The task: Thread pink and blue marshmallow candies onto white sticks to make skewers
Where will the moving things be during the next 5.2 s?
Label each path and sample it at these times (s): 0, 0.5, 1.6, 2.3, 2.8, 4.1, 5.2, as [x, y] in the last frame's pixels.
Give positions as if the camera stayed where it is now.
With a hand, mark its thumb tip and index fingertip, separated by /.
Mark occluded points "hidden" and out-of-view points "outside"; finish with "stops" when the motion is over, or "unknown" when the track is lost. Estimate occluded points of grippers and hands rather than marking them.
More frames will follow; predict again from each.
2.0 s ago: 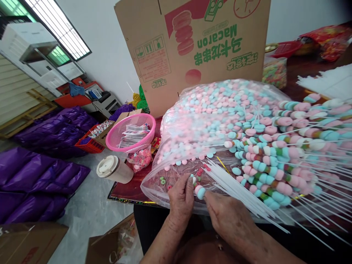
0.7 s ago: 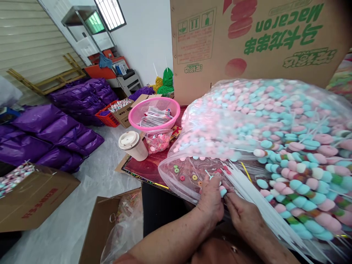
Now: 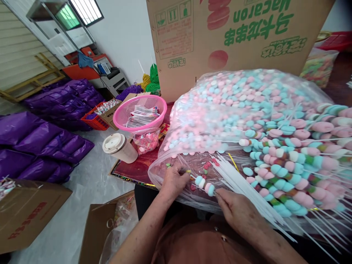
white stick skewer with marshmallow candies: [206, 186] [205, 183] [206, 185] [204, 181] [208, 176] [218, 163] [227, 167]
left hand: [187, 175]/[192, 174] [193, 173]/[191, 171] [191, 173]/[190, 172] [194, 160]/[199, 163] [190, 158]/[199, 161] [214, 172]/[211, 168] [210, 170]/[203, 165]
right hand: [220, 195]/[219, 205] [218, 194]/[214, 202] [221, 195]/[220, 205] [215, 193]/[212, 201] [215, 183]/[213, 193] [219, 177]/[215, 178] [230, 180]/[229, 190]

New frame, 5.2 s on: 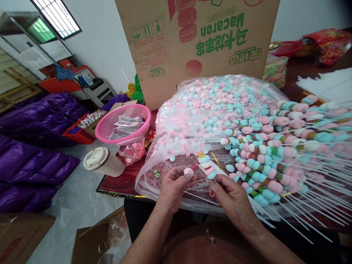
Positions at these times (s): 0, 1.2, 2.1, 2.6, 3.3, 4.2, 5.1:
white stick skewer with marshmallow candies: [208, 169] [194, 185] hidden hidden hidden hidden hidden
white stick skewer with marshmallow candies: hidden hidden hidden hidden hidden [201, 187] [204, 177]
pink marshmallow candy: [189, 172] [179, 174] hidden hidden hidden hidden hidden
blue marshmallow candy: hidden hidden hidden hidden hidden [184, 178] [176, 180]
left hand: [192, 174]/[186, 169] [177, 167]/[176, 166] unknown
right hand: [211, 181]/[211, 191] [207, 198]/[207, 209] [301, 161]/[283, 162] unknown

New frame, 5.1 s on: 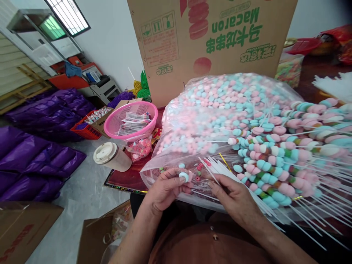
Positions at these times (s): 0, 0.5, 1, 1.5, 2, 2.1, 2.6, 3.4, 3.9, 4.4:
white stick skewer with marshmallow candies: [212, 175] [217, 172] [216, 173] [217, 175] [213, 172] [219, 178] [214, 187] [207, 193] [205, 192] [205, 191]
blue marshmallow candy: [184, 177] [194, 175] [207, 177] [208, 180] [202, 176] [195, 173] [198, 175] [209, 194] stops
left hand: [187, 181]/[189, 176] [199, 176]/[197, 170] [204, 182]/[205, 176] [210, 190]/[206, 172] [205, 179]/[202, 175] [199, 175]/[195, 172] [200, 180]/[200, 172] [171, 184]/[174, 183] [191, 187]/[191, 184] [164, 176]/[166, 170]
right hand: [208, 184]/[203, 184] [209, 175]/[213, 182] [209, 178]/[213, 183] [210, 180]/[212, 184] [215, 179]/[210, 180] [221, 187]/[211, 180] [230, 201]/[216, 188] [217, 198]/[215, 206] [218, 202]/[212, 204] [214, 196]/[212, 202]

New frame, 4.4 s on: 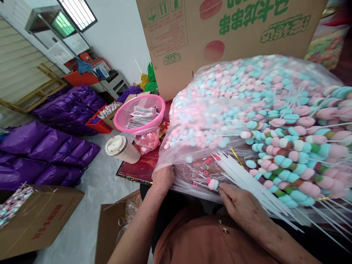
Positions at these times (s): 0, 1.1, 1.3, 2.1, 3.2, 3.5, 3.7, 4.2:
white stick skewer with marshmallow candies: [213, 184] [211, 180] [211, 181] [222, 167] [217, 167] [216, 167] [218, 166] [225, 182]
blue marshmallow candy: [216, 186] [214, 180] [213, 182] [224, 170] [219, 169] [218, 169] [220, 169] [229, 184]
pink marshmallow candy: hidden hidden hidden hidden [215, 177] [213, 176] [215, 178] [204, 170]
left hand: [171, 168]/[173, 162] [197, 171]/[196, 169] [200, 175]/[200, 172] [200, 145]/[204, 141] [213, 169]/[215, 166] [219, 180]/[218, 168] [221, 182]/[222, 168] [209, 170]/[207, 166]
right hand: [223, 190]/[220, 195] [224, 188]/[218, 194] [224, 190]/[217, 195] [228, 176]/[226, 184] [214, 176]/[211, 177] [215, 178]/[211, 178] [217, 178]/[214, 181] [236, 189]/[231, 195]

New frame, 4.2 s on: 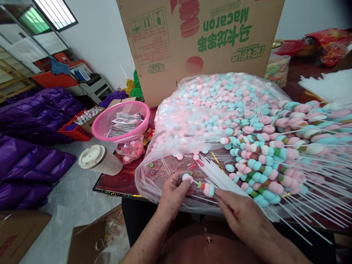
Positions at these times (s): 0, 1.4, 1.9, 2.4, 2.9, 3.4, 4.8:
white stick skewer with marshmallow candies: [207, 189] [198, 184] [195, 192] [194, 190] [193, 192] [195, 192] [217, 177]
blue marshmallow candy: [211, 191] [202, 187] [201, 196] [201, 194] [200, 197] [202, 197] [223, 185]
pink marshmallow candy: [188, 179] [195, 182] [191, 190] [190, 187] [190, 189] [191, 189] [215, 173]
left hand: [192, 179]/[191, 175] [197, 192]/[193, 173] [156, 177]/[158, 171] [182, 185]/[183, 182] [154, 167]/[158, 159] [182, 183]/[182, 178] [192, 173]/[193, 173]
right hand: [218, 196]/[213, 202] [205, 194]/[200, 200] [205, 201]/[205, 211] [209, 202]/[204, 207] [205, 201]/[204, 212] [209, 204]/[207, 213] [222, 191]/[226, 207]

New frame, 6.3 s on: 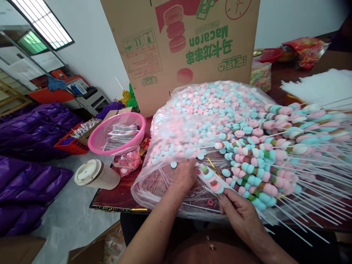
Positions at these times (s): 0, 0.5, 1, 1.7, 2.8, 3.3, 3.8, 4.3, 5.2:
white stick skewer with marshmallow candies: [213, 180] [206, 175] [211, 173] [209, 193] [200, 193] [193, 186] [199, 172] hidden hidden
blue marshmallow candy: [219, 188] [212, 182] [216, 181] [218, 201] [208, 199] [199, 192] [206, 178] hidden hidden
pink marshmallow candy: [210, 177] [203, 172] [210, 168] [205, 190] [197, 190] hidden hidden hidden hidden
pink marshmallow candy: hidden [200, 180] [200, 184] [189, 179] [186, 181] [186, 172] [185, 163] hidden hidden
left hand: [196, 166]/[198, 164] [209, 181]/[211, 181] [205, 182]/[204, 182] [194, 180]/[192, 177] [185, 173]/[190, 178] unknown
right hand: [219, 194]/[223, 209] [208, 189]/[208, 195] [208, 190]/[210, 194] [222, 207]/[223, 217] [215, 206]/[214, 215] [205, 206]/[199, 201] [225, 193]/[216, 190] [268, 171]/[267, 162] [218, 185]/[214, 174]

